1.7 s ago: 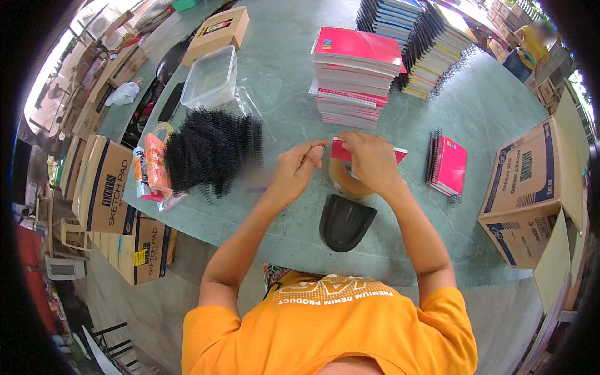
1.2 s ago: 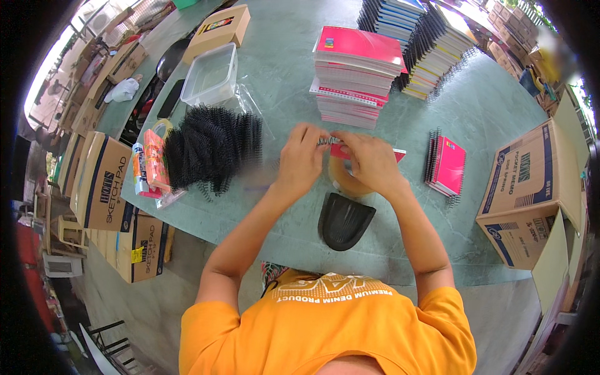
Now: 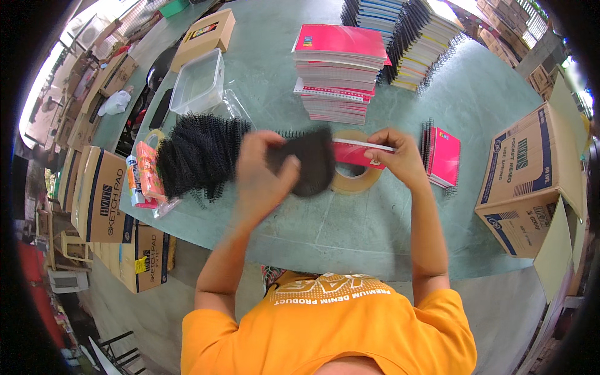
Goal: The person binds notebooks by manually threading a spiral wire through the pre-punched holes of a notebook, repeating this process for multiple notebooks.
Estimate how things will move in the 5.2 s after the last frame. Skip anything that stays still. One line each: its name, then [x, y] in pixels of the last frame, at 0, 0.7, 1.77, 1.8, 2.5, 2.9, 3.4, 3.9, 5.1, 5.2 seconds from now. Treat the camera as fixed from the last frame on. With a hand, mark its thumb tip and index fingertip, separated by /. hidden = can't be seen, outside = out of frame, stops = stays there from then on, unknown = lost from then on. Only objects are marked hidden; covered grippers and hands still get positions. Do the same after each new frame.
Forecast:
pink pocket notebook: [361, 154] [357, 149] [352, 150] [353, 150] [367, 162] [336, 153] [401, 155] [443, 150] stops
pink pocket notebook: [340, 41] [340, 41] [340, 41] [340, 41] [340, 41] [340, 41] [340, 41] [340, 41] [348, 112] [342, 128]
black rubber pad: [305, 163] [326, 176] [345, 223] [345, 226] [334, 223] stops
black spiral coil: [292, 134] [321, 135] [339, 138] [341, 138] [351, 148] [337, 144] [403, 152] [429, 146] stops
left hand: [287, 160]/[280, 134] [320, 170]/[330, 150] [350, 207]/[356, 189] [350, 215]/[355, 197] [368, 161]/[371, 149] [385, 170]/[391, 158] [393, 161]/[395, 144] [371, 163]/[376, 150] [317, 121]/[326, 111] [318, 133]/[321, 118]
right hand: [365, 155]/[366, 143] [360, 158]/[357, 144] [360, 160]/[356, 144] [361, 160]/[356, 142] [375, 165]/[371, 157] [378, 166]/[372, 164] [405, 168]/[403, 154] [425, 174]/[432, 158] [378, 126]/[372, 112] [375, 144]/[378, 122]

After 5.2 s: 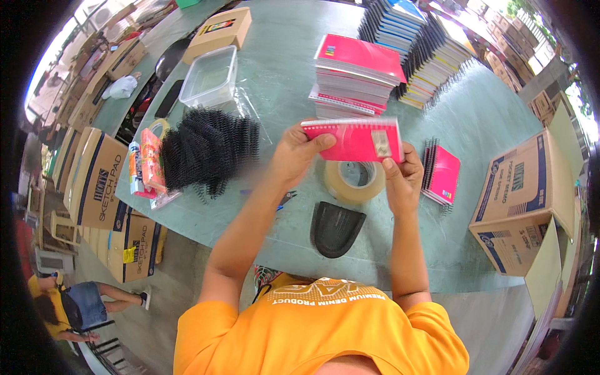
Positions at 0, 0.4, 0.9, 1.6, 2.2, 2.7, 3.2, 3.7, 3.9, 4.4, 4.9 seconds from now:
pink pocket notebook: [354, 140] [354, 163] [353, 161] [355, 157] [358, 158] [359, 160] [360, 161] [358, 162] [365, 164] [370, 165] [365, 161]
black rubber pad: [336, 229] [336, 229] [336, 229] [336, 229] [336, 229] [336, 229] [336, 229] [340, 240] [328, 168] [330, 170] [348, 179]
black spiral coil: hidden hidden [253, 136] [317, 154] [326, 148] [319, 148] [324, 147] [303, 143] [314, 143] [337, 144] [341, 147]
left hand: [334, 141]/[336, 128] [345, 173]/[342, 161] [265, 143]/[254, 143] [319, 159]/[319, 151] [325, 145]/[319, 157] [323, 158]/[317, 156] [317, 159]/[313, 147] [337, 228]/[329, 209] [322, 169]/[313, 142] [318, 163]/[326, 136] [339, 168]/[349, 145]
right hand: [385, 158]/[389, 137] [359, 163]/[370, 145] [349, 162]/[349, 153] [342, 152]/[341, 145] [347, 157]/[338, 148] [347, 162]/[335, 147] [334, 150]/[338, 140] [329, 151]/[328, 137] [363, 164]/[363, 152] [371, 168]/[369, 154] [364, 174]/[361, 162]

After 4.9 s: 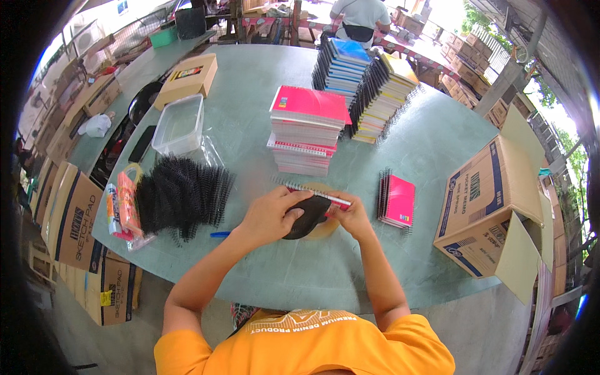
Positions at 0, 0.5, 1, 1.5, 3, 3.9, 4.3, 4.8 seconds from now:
pink pocket notebook: [323, 199] [335, 203] [316, 203] [330, 207] [335, 210] [333, 211] [361, 204] [402, 199]
black rubber pad: [306, 216] [319, 216] [304, 266] stops
black spiral coil: [300, 187] [301, 190] [312, 192] [329, 207] [336, 206] [327, 208] [379, 206] [388, 195]
left hand: [297, 207]/[305, 186] [308, 208]/[318, 187] [312, 249]/[313, 232] [322, 218]/[321, 198] [326, 212]/[329, 201] [333, 215]/[336, 204] [352, 247]/[355, 228] [325, 238]/[328, 222]
right hand: [323, 210]/[319, 200] [323, 208]/[318, 199] [329, 205]/[323, 194] [336, 212]/[332, 203] [333, 216]/[333, 212] [332, 216]/[332, 211] [355, 208]/[361, 194] [407, 205]/[411, 192]

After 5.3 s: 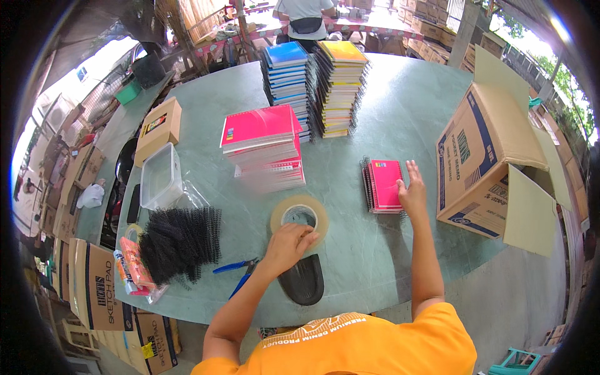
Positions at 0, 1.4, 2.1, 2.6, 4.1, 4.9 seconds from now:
pink pocket notebook: [258, 125] [258, 125] [260, 129] [280, 155] [296, 220] [300, 228]
left hand: [313, 237]/[309, 231] [424, 242]/[458, 216] [248, 152]/[247, 132] [259, 178]/[263, 163] [270, 228]/[267, 215] [292, 234]/[284, 227]
right hand: [399, 182]/[406, 163] [344, 220]/[336, 222] [346, 219]/[337, 219] [338, 194]/[339, 188] [294, 219]/[290, 208] [302, 230]/[295, 212]

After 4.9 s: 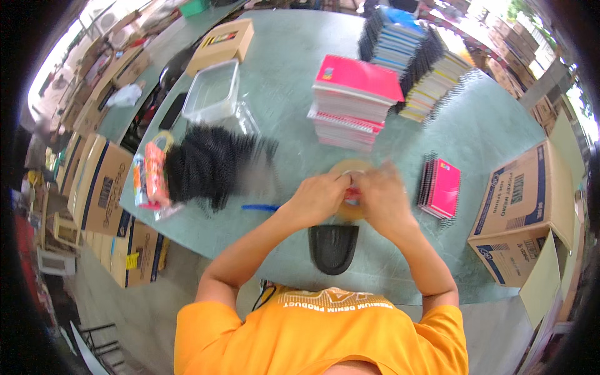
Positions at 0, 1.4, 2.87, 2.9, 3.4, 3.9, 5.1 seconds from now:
pink pocket notebook: [354, 195] [356, 180] [367, 184] [367, 184] [369, 187] [370, 184] [374, 198]
black rubber pad: [333, 248] [333, 248] [321, 164] [330, 182] [339, 170] [355, 197] [341, 247]
black spiral coil: [345, 175] [325, 169] [340, 170] [346, 170] [356, 174] [337, 167] [374, 189]
left hand: [342, 197]/[336, 187] [326, 175]/[323, 168] [315, 180]/[323, 155] [316, 180]/[325, 157] [330, 183]/[337, 162] [336, 198]/[348, 177] [367, 198]/[365, 181]
right hand: [355, 198]/[357, 177] [346, 172]/[344, 168] [366, 188]/[365, 178] [366, 189]/[364, 178] [364, 193]/[360, 180] [360, 196]/[359, 183] [373, 200]/[371, 183]

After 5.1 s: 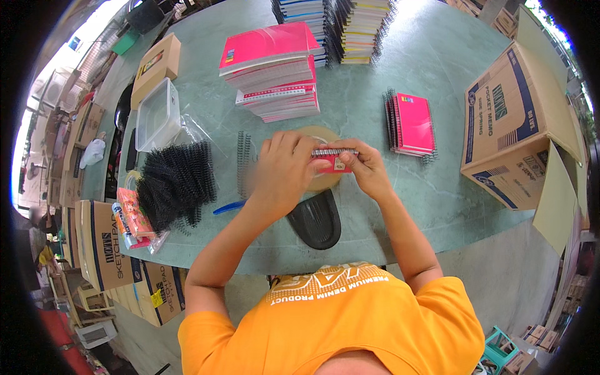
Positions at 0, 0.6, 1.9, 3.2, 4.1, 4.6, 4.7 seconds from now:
pink pocket notebook: [325, 161] [301, 162] [418, 119] [414, 123] stops
pink pocket notebook: [265, 44] [265, 44] [265, 44] [242, 49] [305, 158] [299, 148] [303, 147]
black spiral coil: [323, 152] [289, 153] [403, 117] [396, 120] stops
black spiral coil: [243, 157] [243, 157] [243, 157] [243, 157] [243, 157] [220, 179] [222, 172]
left hand: [323, 163]/[315, 146] [349, 165]/[351, 151] [332, 159]/[330, 140] [252, 154]/[244, 143] [290, 172]/[285, 162] [238, 186]/[227, 194] [240, 184]/[231, 190]
right hand: [334, 162]/[327, 145] [338, 164]/[334, 161] [404, 144]/[406, 125] [250, 55]/[245, 43] [287, 168]/[286, 157] [294, 155]/[285, 146] [303, 150]/[293, 143]

